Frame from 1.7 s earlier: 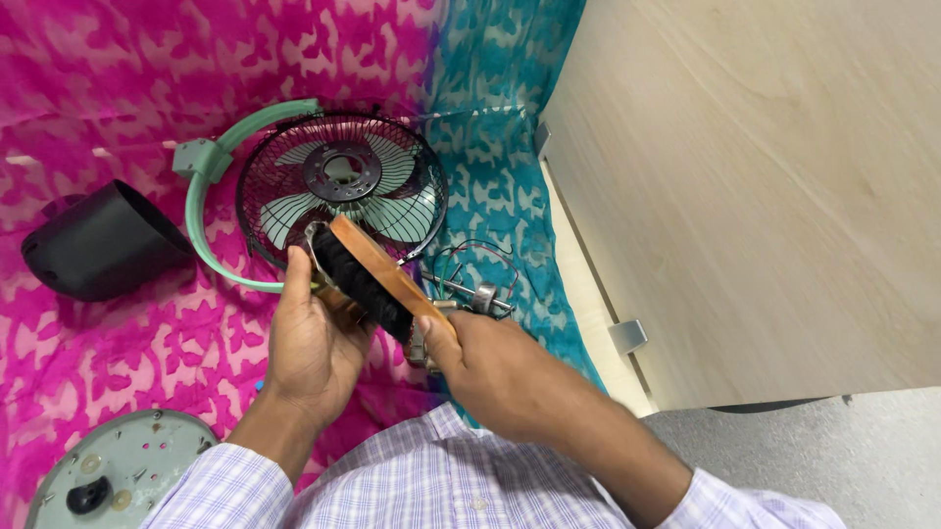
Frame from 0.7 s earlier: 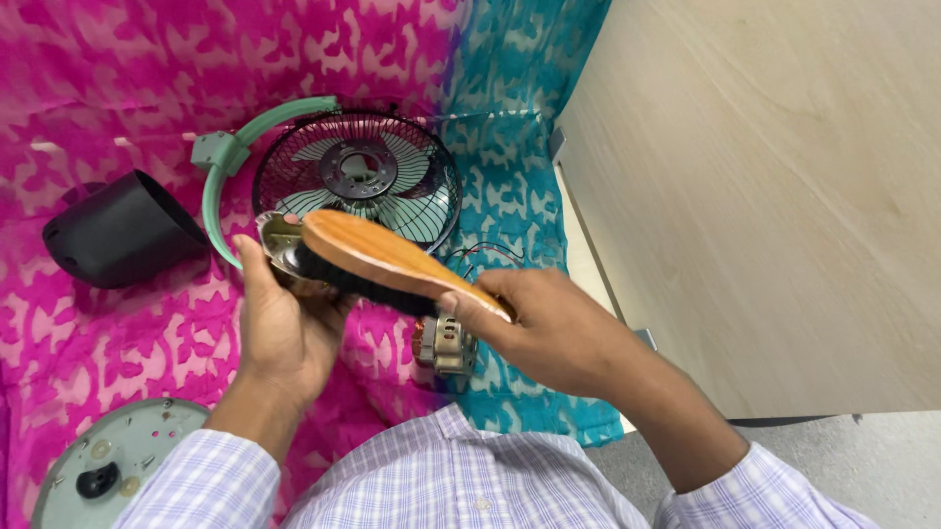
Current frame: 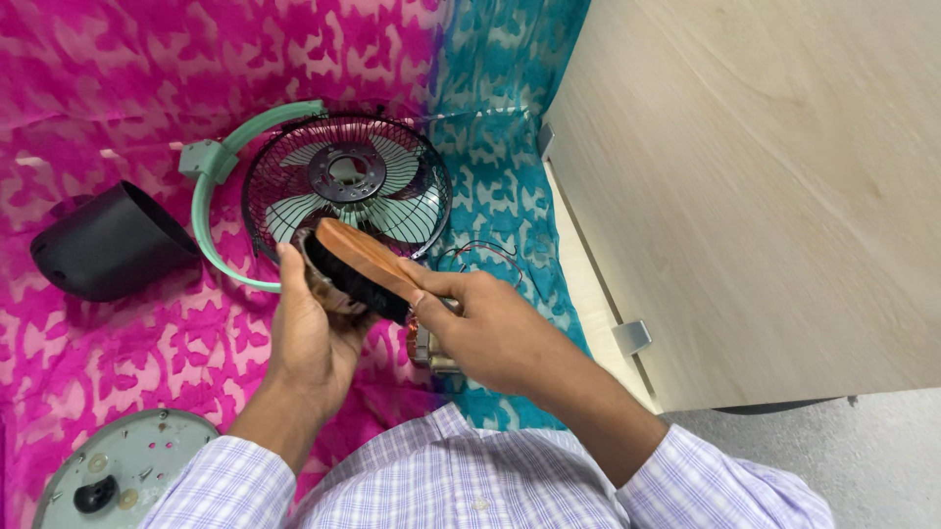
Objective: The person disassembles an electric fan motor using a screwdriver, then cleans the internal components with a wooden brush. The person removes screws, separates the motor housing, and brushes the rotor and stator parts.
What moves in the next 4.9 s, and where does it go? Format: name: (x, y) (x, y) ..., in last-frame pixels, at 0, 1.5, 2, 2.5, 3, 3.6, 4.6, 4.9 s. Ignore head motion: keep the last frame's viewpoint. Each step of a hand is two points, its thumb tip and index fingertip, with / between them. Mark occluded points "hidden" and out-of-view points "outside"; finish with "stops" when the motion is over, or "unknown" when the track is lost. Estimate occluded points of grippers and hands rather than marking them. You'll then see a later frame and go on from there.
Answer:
wooden brush with black bristles: (375, 272) (388, 264) (393, 244) (416, 205) (352, 261) (367, 242) (390, 227) (364, 300)
brass motor end cap with dark bearing: (324, 276) (317, 259) (335, 242) (325, 223) (309, 286) (353, 300) (315, 274) (307, 272)
left hand: (278, 251)/(347, 240) (288, 252)/(302, 212) (305, 231)/(313, 189) (271, 209)/(307, 184) (253, 256)/(319, 248) (314, 279)/(365, 284) (257, 270)/(330, 256) (259, 273)/(320, 257)
right hand: (415, 302)/(402, 274) (449, 288)/(423, 264) (436, 286)/(424, 241) (494, 248)/(449, 230) (416, 328)/(389, 253) (438, 326)/(405, 248) (436, 311)/(408, 229) (428, 357)/(388, 283)

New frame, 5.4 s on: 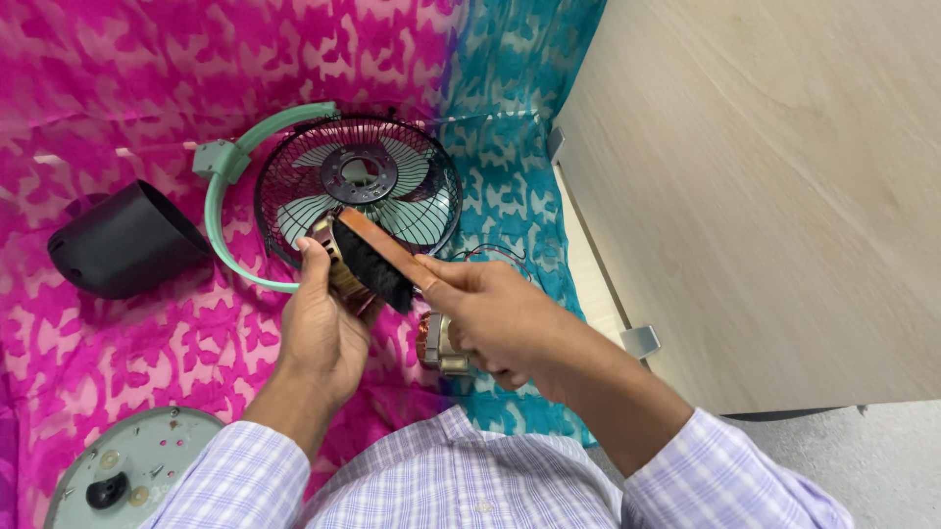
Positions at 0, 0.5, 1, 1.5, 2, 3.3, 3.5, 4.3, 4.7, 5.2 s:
wooden brush with black bristles: (385, 257) (444, 223) (404, 181) (447, 216) (425, 218) (403, 247) (457, 229) (428, 230) (487, 267) (388, 284)
brass motor end cap with dark bearing: (343, 264) (326, 271) (380, 264) (409, 272) (395, 262) (349, 265) (375, 248) (391, 258) (410, 256) (367, 322)
left hand: (299, 237)/(353, 223) (295, 248)/(334, 264) (352, 216)/(381, 228) (383, 237)/(411, 251) (431, 271)/(412, 231) (323, 245)/(347, 235) (335, 252)/(364, 239) (357, 246)/(394, 237) (387, 268)/(363, 235) (294, 249)/(362, 237)
right hand: (429, 287)/(414, 291) (507, 266)/(473, 254) (453, 239)/(444, 192) (472, 263)/(472, 226) (472, 278)/(457, 216) (470, 324)/(448, 252) (492, 301)/(484, 232) (489, 308)/(483, 238) (532, 294)/(525, 303) (444, 341)/(428, 281)

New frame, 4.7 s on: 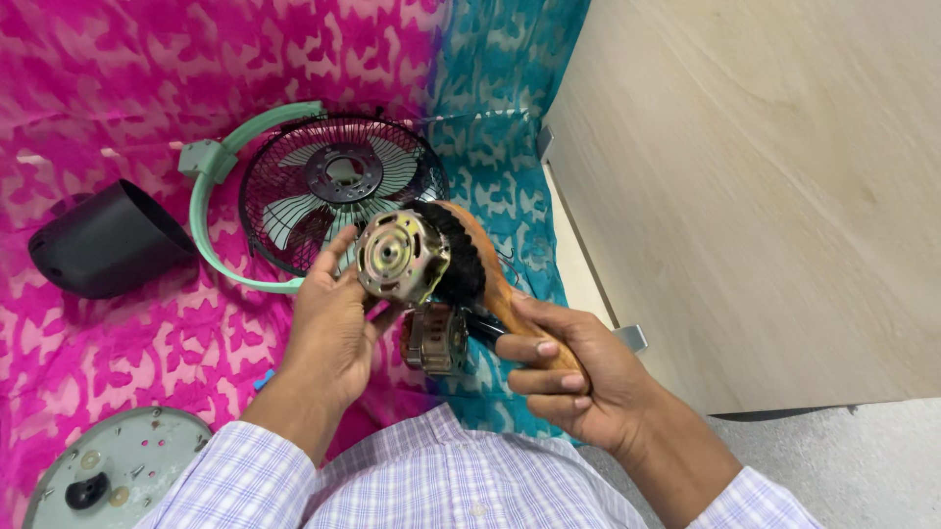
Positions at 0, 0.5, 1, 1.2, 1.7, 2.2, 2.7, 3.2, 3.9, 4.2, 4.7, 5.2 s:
wooden brush with black bristles: (476, 267) (376, 285) (366, 244) (346, 262) (384, 277) (391, 291) (382, 262) (556, 169) (529, 232) (483, 250) (532, 208) (473, 213)
brass motor end cap with dark bearing: (400, 257) (359, 323) (373, 302) (360, 310) (327, 293) (338, 315) (395, 344) (494, 255) (538, 259) stops
perforated brass motor housing cover: (444, 339) (444, 339) (444, 339) (444, 339) (444, 339) (444, 339) (444, 339) (444, 339) (429, 321) (426, 324) (429, 333) (429, 333)
silver rotor with shaft: hidden (484, 296) (484, 296) (484, 296) (484, 296) (484, 296) (484, 296) (484, 296) (484, 296) (487, 299) (497, 283) (436, 246)
left hand: (376, 269)/(352, 237) (281, 251)/(350, 239) (276, 214)/(343, 204) (259, 241)/(339, 203) (271, 209)/(356, 205) (285, 246)/(347, 248) (353, 254)/(406, 261) (426, 271)/(415, 255) (445, 372)/(420, 295) (442, 372)/(405, 299) (437, 288)/(420, 240) (391, 272)/(405, 310)
right hand: (522, 294)/(515, 303) (434, 342)/(418, 282) (417, 316)/(402, 254) (420, 332)/(398, 269) (442, 347)/(423, 277) (445, 346)/(452, 290) (404, 378)/(424, 327) (515, 260)/(544, 258) (506, 311)/(533, 286) (474, 325)/(513, 301) (486, 307)/(506, 288) (495, 269)/(505, 313)

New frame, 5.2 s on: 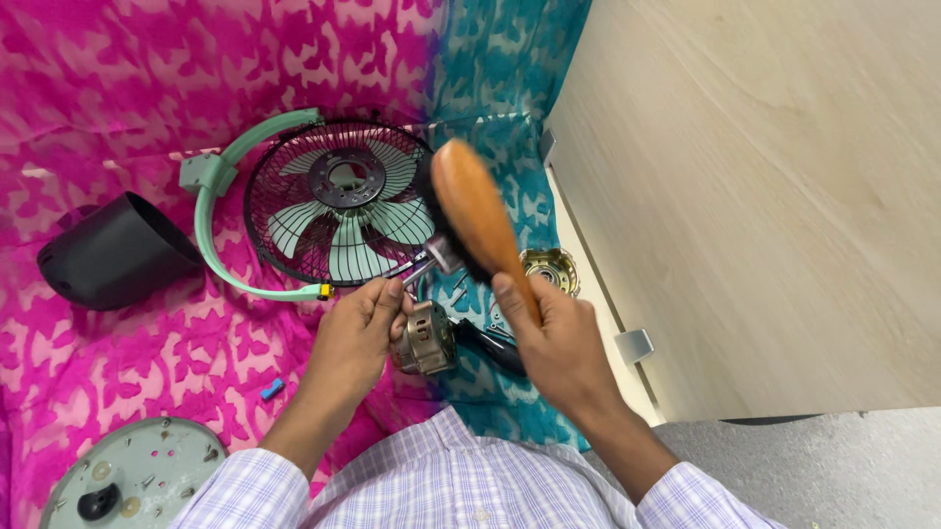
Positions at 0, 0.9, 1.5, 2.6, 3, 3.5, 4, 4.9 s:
wooden brush with black bristles: (478, 220) (444, 275) (459, 256) (431, 246) (420, 241) (465, 260) (445, 262) (553, 222)
silver rotor with shaft: (441, 256) (426, 270) (415, 281) (459, 325) (432, 304) (407, 292) (402, 296) (471, 336)
left hand: (398, 279)/(411, 317) (403, 292)/(418, 327) (403, 280)/(407, 321) (446, 309)/(444, 302) (420, 293)/(428, 280) (386, 290)/(409, 297) (369, 280)/(407, 296) (461, 313)/(486, 358)
right hand: (501, 276)/(511, 319) (485, 326)/(519, 338) (483, 313)/(516, 343) (499, 334)/(486, 333) (464, 306)/(490, 282) (509, 308)/(528, 338) (490, 301)/(517, 359) (500, 288)/(505, 299)

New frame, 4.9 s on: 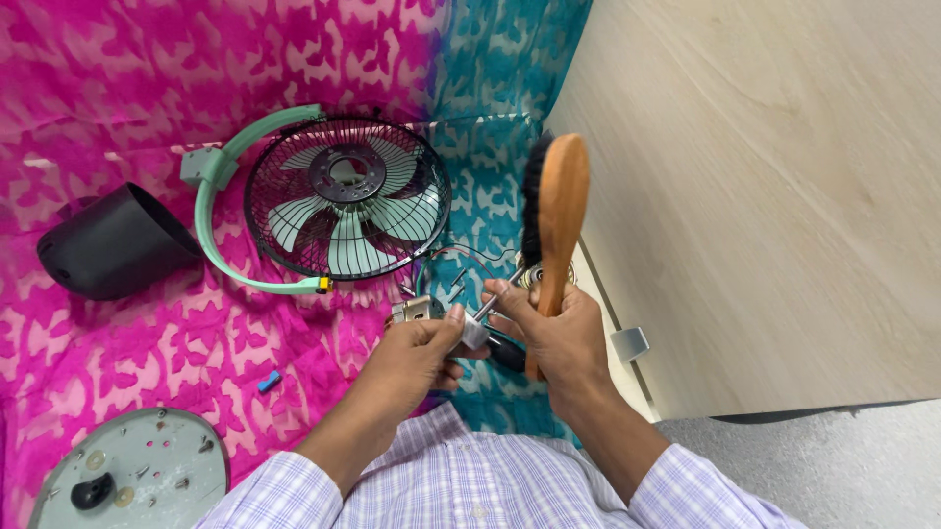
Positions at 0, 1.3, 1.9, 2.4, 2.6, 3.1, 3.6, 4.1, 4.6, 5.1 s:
wooden brush with black bristles: (556, 220) (519, 231) (513, 249) (465, 279) (495, 242) (416, 293) (411, 279) (449, 264) (436, 264) (420, 279)
perforated brass motor housing cover: (422, 312) (407, 273) (400, 295) (382, 306) (377, 292) (360, 277) (345, 277) (403, 309) (403, 316) (401, 322)
silver rotor with shaft: (473, 332) hidden hidden (548, 319) stops
stator with copper windings: (398, 314) (437, 315) (469, 326) (470, 354) (440, 357) stops
left hand: (463, 309)/(486, 354) (396, 281)/(441, 291) (369, 282)/(409, 295) (325, 284)/(391, 279) (329, 280)/(393, 262) (311, 254)/(378, 249) (299, 247)/(321, 224) (350, 277)/(412, 285) (361, 275)/(434, 297) (359, 285)/(431, 297)
right hand: (502, 285)/(507, 296) (493, 313)/(498, 317) (450, 353)/(471, 334) (452, 383)/(495, 345) (483, 311)/(493, 320) (459, 323)/(490, 378) (471, 279)/(498, 358) (473, 309)/(516, 349) (474, 309)/(517, 348) (459, 327)/(500, 358)

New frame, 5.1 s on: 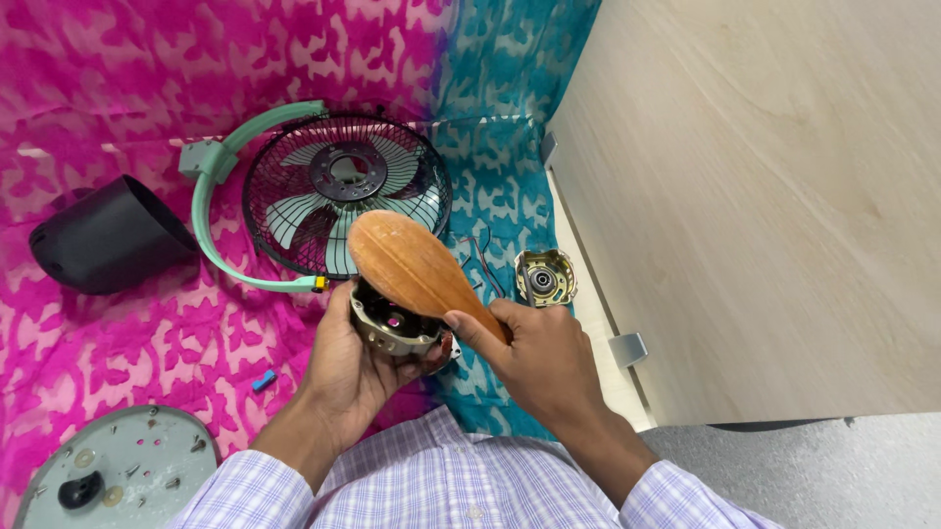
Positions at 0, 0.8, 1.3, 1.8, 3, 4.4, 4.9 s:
wooden brush with black bristles: (416, 273) (473, 245) (432, 267) (437, 295) (545, 229) (486, 233) (484, 232)
perforated brass motor housing cover: (396, 316) (401, 308) (385, 300) (372, 281) (447, 310) (435, 279) (441, 269)
left hand: (354, 278)/(426, 292) (359, 271)/(420, 286) (326, 269)/(402, 271) (329, 243)/(394, 244) (490, 370)/(450, 240) (441, 314)/(435, 283) (423, 293)/(422, 265)
right hand: (454, 322)/(494, 354) (500, 279)/(527, 339) (472, 300)/(507, 363) (480, 322)/(492, 355) (498, 276)/(499, 313) (519, 269)/(539, 340) (530, 260)/(539, 337)

